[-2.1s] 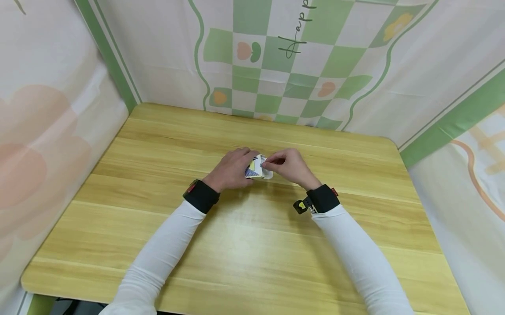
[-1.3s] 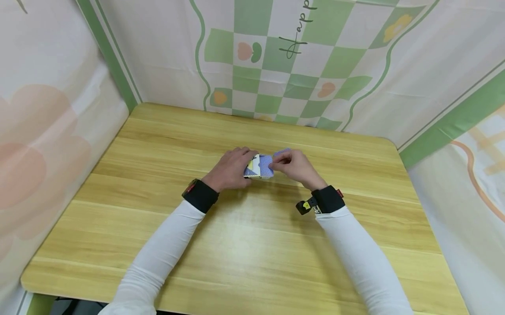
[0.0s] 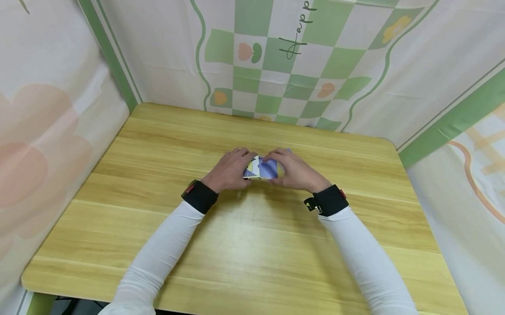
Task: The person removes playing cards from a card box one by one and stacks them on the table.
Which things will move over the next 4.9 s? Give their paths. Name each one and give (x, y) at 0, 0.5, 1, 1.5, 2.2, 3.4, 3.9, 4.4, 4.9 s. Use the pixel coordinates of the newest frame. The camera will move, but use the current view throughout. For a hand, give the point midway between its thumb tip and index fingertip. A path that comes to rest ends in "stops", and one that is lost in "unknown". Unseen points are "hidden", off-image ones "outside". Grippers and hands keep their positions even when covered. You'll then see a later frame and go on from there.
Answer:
blue-backed playing card: (268, 169) (269, 169) (273, 169) (287, 156) stops
right hand: (275, 173) (273, 174) (286, 173) (297, 160) stops

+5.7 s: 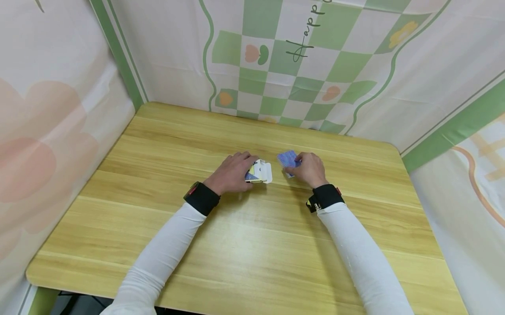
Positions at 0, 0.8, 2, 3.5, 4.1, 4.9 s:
blue-backed playing card: hidden hidden (269, 164) (275, 170) (289, 162) (290, 159)
left hand: (264, 172) (267, 172) (269, 163) (270, 172) (265, 164) (266, 162)
right hand: (300, 165) (283, 161) (281, 164) (279, 176) (298, 167) (301, 163)

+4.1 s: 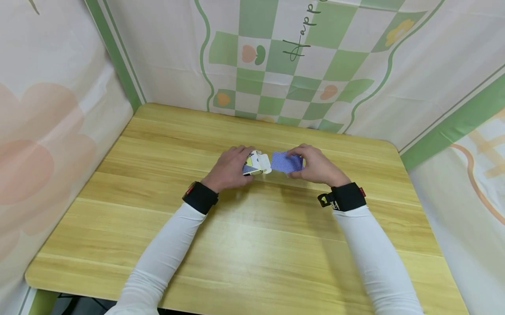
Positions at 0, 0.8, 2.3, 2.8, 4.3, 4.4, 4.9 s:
right hand: (296, 167) (299, 163) (297, 164) (296, 165) (282, 163) (280, 165) (276, 168)

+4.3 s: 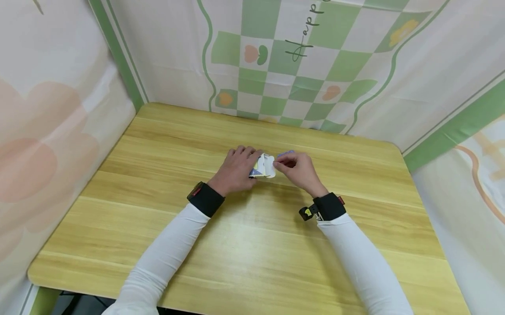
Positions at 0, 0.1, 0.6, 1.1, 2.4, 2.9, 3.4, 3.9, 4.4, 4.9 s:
blue-backed playing card: hidden hidden hidden (268, 165) (272, 166) (273, 167) (273, 169) (276, 170) (285, 166) (295, 158)
right hand: (284, 163) (282, 166) (277, 168) (277, 168) (284, 165) (285, 162) (279, 173) (284, 173) (295, 169) (308, 162)

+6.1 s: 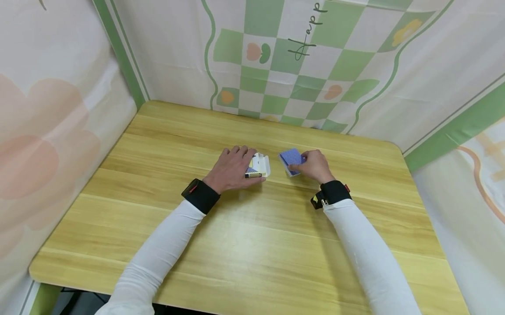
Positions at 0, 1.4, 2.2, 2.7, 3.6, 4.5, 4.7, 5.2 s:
blue-backed playing card: hidden hidden hidden hidden (268, 168) (271, 171) (272, 170) (279, 168)
right hand: (305, 162) (282, 159) (273, 167) (273, 167) (282, 166) (279, 174) (277, 175) (290, 171)

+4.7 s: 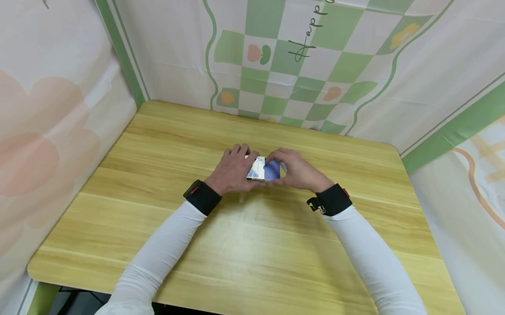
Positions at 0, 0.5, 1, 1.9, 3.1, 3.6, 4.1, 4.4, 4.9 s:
blue-backed playing card: (272, 170) (279, 168) (297, 154) (291, 160) (289, 158) stops
right hand: (277, 174) (290, 171) (310, 158) (304, 166) (301, 162) (300, 165) (300, 167) (299, 166) (276, 173)

